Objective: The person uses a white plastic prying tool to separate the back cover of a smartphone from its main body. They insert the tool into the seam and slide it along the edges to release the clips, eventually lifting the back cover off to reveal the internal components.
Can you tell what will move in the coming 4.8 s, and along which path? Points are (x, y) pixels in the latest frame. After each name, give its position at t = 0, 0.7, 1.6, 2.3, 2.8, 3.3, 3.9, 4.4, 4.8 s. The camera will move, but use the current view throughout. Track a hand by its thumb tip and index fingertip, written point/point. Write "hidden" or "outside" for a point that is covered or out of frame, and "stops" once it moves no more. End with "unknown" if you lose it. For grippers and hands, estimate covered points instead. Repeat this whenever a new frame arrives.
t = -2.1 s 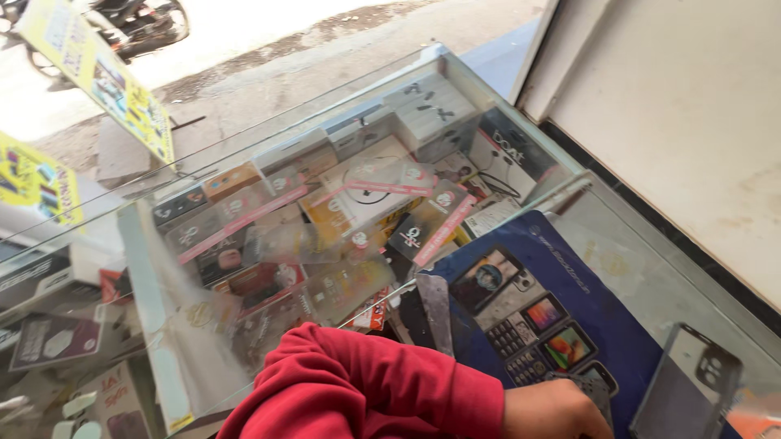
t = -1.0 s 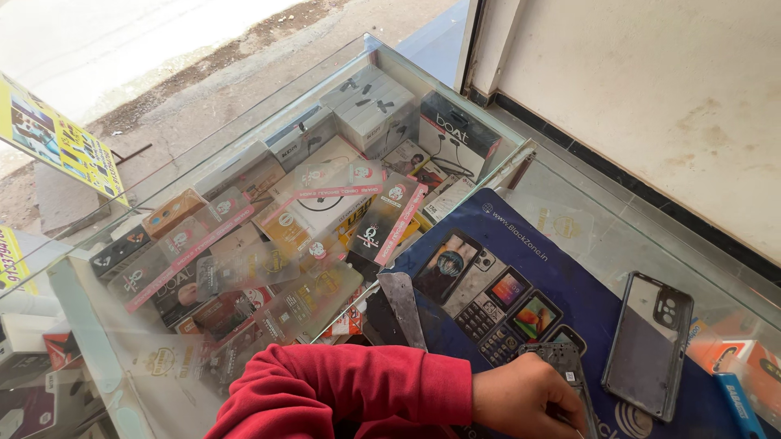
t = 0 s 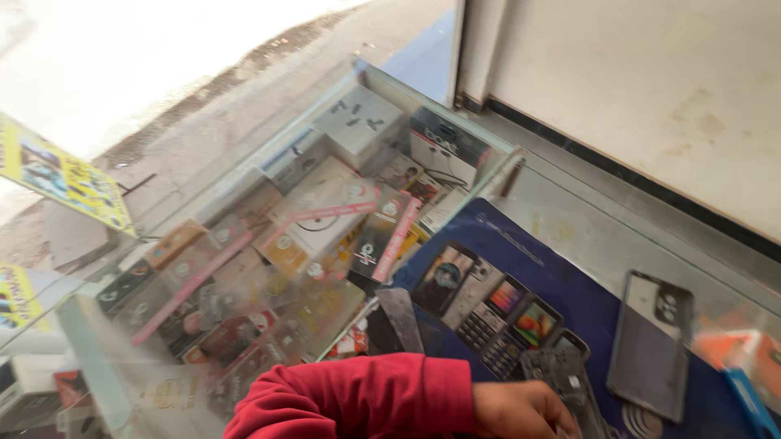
dark smartphone with exposed back: (569, 390) (569, 390) (547, 405) (534, 403) (563, 402) (571, 409) (573, 410) (576, 415) (561, 433)
small white-handled prying blade: hidden outside (594, 402) (642, 420) (604, 438) outside outside outside (587, 401)
left hand: outside outside (523, 382)/(505, 353) (531, 376)/(552, 351) (545, 398)/(576, 373) (550, 409)/(581, 379) (555, 414)/(584, 376) (556, 420)/(583, 381) (556, 407)/(577, 391)
right hand: (551, 393)/(576, 367) outside (598, 390)/(603, 404) (643, 418)/(662, 423) outside outside outside outside (581, 394)/(591, 410)

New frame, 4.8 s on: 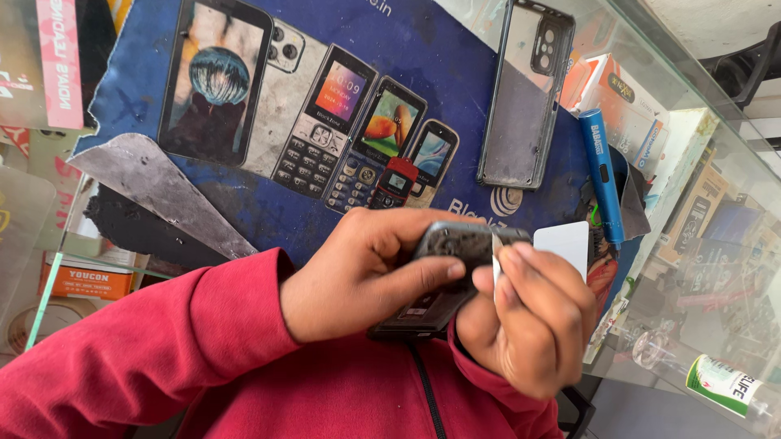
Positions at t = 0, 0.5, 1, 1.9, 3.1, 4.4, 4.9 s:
dark smartphone with exposed back: (449, 283) (415, 267) (420, 261) (420, 248) (407, 267) (421, 250) (427, 247)
small white-handled prying blade: (497, 262) (459, 206) (482, 190) (456, 208) (424, 209) (507, 207) (535, 216)
left hand: (452, 270)/(481, 237) (428, 233)/(435, 227) (430, 235)/(436, 228) (427, 224)/(439, 209) (427, 228)/(425, 218) (431, 229)/(430, 221) (432, 230)/(435, 220)
right hand: (490, 251)/(501, 277) (471, 206)/(472, 220) (467, 185)/(487, 199) (461, 199)/(460, 210) (430, 198)/(439, 211) (508, 199)/(556, 192) (548, 228)/(554, 213)

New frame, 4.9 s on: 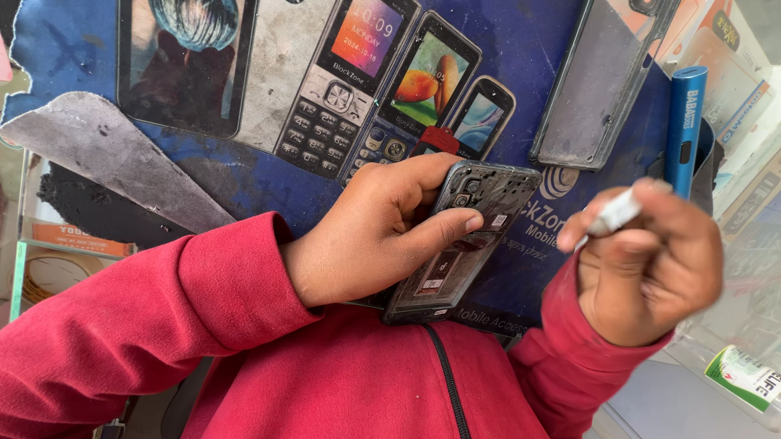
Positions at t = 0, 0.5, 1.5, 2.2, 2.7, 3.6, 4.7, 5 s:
dark smartphone with exposed back: (464, 244) (478, 241) (490, 251) (489, 262) (486, 261) (475, 256) (460, 250) (465, 239)
small white-handled prying blade: (613, 216) (593, 238) (568, 246) (603, 233) (605, 230) (546, 272) (540, 232) (518, 248)
left hand: (475, 224)/(479, 209) (470, 251)/(505, 194) (475, 253)/(507, 199) (466, 259)/(505, 203) (465, 255)/(506, 205) (462, 244)/(499, 195) (453, 237)/(483, 189) (457, 228)/(485, 178)
right hand: (631, 238)/(640, 214) (587, 240)/(597, 237) (557, 239)/(573, 253) (583, 236)/(608, 240) (587, 229)/(611, 226) (553, 272)/(559, 282) (544, 224)/(549, 245) (513, 237)/(517, 268)

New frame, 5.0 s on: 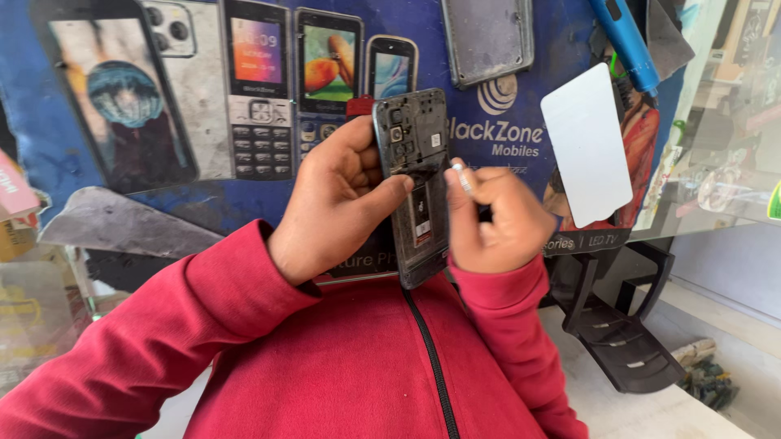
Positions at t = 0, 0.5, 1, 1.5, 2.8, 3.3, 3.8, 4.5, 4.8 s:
small white-handled prying blade: (463, 177) (485, 181) (490, 187) (493, 176) (488, 172) (488, 174) (487, 177) (466, 173) (483, 170)
right hand: (455, 170)/(468, 193) (479, 175)/(494, 195) (486, 181)/(503, 191) (487, 169)/(502, 186) (487, 166)/(502, 179) (490, 170)/(502, 181) (488, 170)/(500, 183) (458, 169)/(477, 190) (478, 172)/(490, 178)

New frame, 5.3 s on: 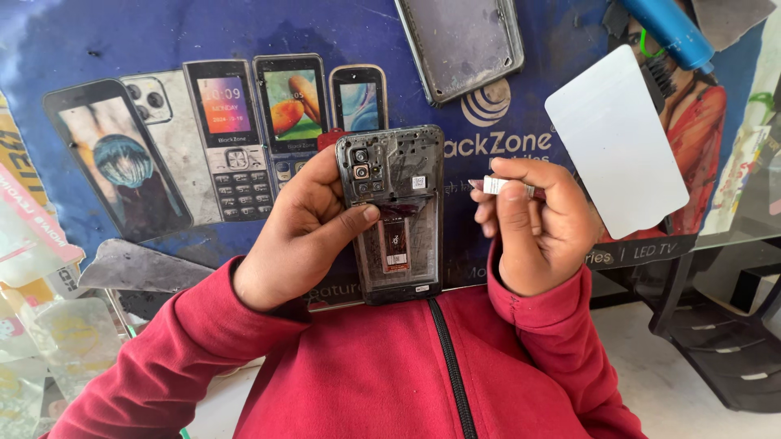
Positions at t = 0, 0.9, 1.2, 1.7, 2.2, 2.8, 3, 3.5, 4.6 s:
dark smartphone with exposed back: (395, 216) (275, 257) (289, 258) (341, 260) (344, 259) (346, 253) (350, 253) (356, 241) (367, 216)
small white-handled prying blade: (500, 187) (449, 196) (441, 195) (439, 184) (444, 171) (449, 171) (449, 172) (462, 161) (468, 257)
left hand: (375, 210)/(384, 155) (189, 133)/(291, 194) (213, 127)/(317, 208) (280, 154)/(338, 152) (282, 154)/(338, 146) (288, 154)/(336, 146) (290, 156)/(330, 156) (291, 148)/(333, 147) (278, 232)/(344, 222)
right hand: (511, 183)/(502, 166) (447, 216)/(441, 174) (429, 216)/(434, 189) (431, 207)/(436, 183) (437, 199)/(444, 185) (443, 196)/(449, 188) (446, 197)/(450, 188) (449, 188)/(458, 160) (487, 262)/(503, 249)

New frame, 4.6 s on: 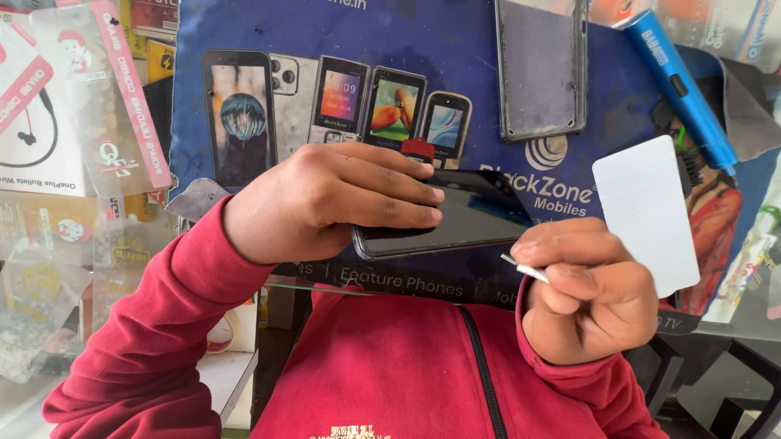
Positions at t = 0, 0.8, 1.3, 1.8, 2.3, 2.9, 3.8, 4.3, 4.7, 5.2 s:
dark smartphone with exposed back: (449, 217) (453, 203) (459, 201) (454, 208) (455, 203) (454, 204) (452, 197) (446, 185) (447, 201) (440, 206)
small white-handled prying blade: (527, 268) (491, 247) (493, 245) (490, 244) (495, 244) (505, 227) (508, 211) (587, 190) (565, 211) (545, 219)
left hand: (364, 216)/(436, 215) (369, 207)/(438, 205) (369, 210)/(444, 197) (400, 235)/(440, 208) (382, 225)/(443, 198) (388, 217)/(441, 189) (392, 209)/(434, 176) (394, 194)/(417, 166) (393, 197)/(422, 175) (382, 195)/(415, 177)
right hand: (546, 273)/(559, 267) (506, 236)/(516, 242) (492, 247)/(511, 254) (512, 227)/(501, 229) (504, 234)/(519, 242) (525, 212)/(530, 214) (528, 188)/(530, 195) (616, 180)/(612, 185) (582, 188)/(585, 198) (563, 194)/(563, 208)

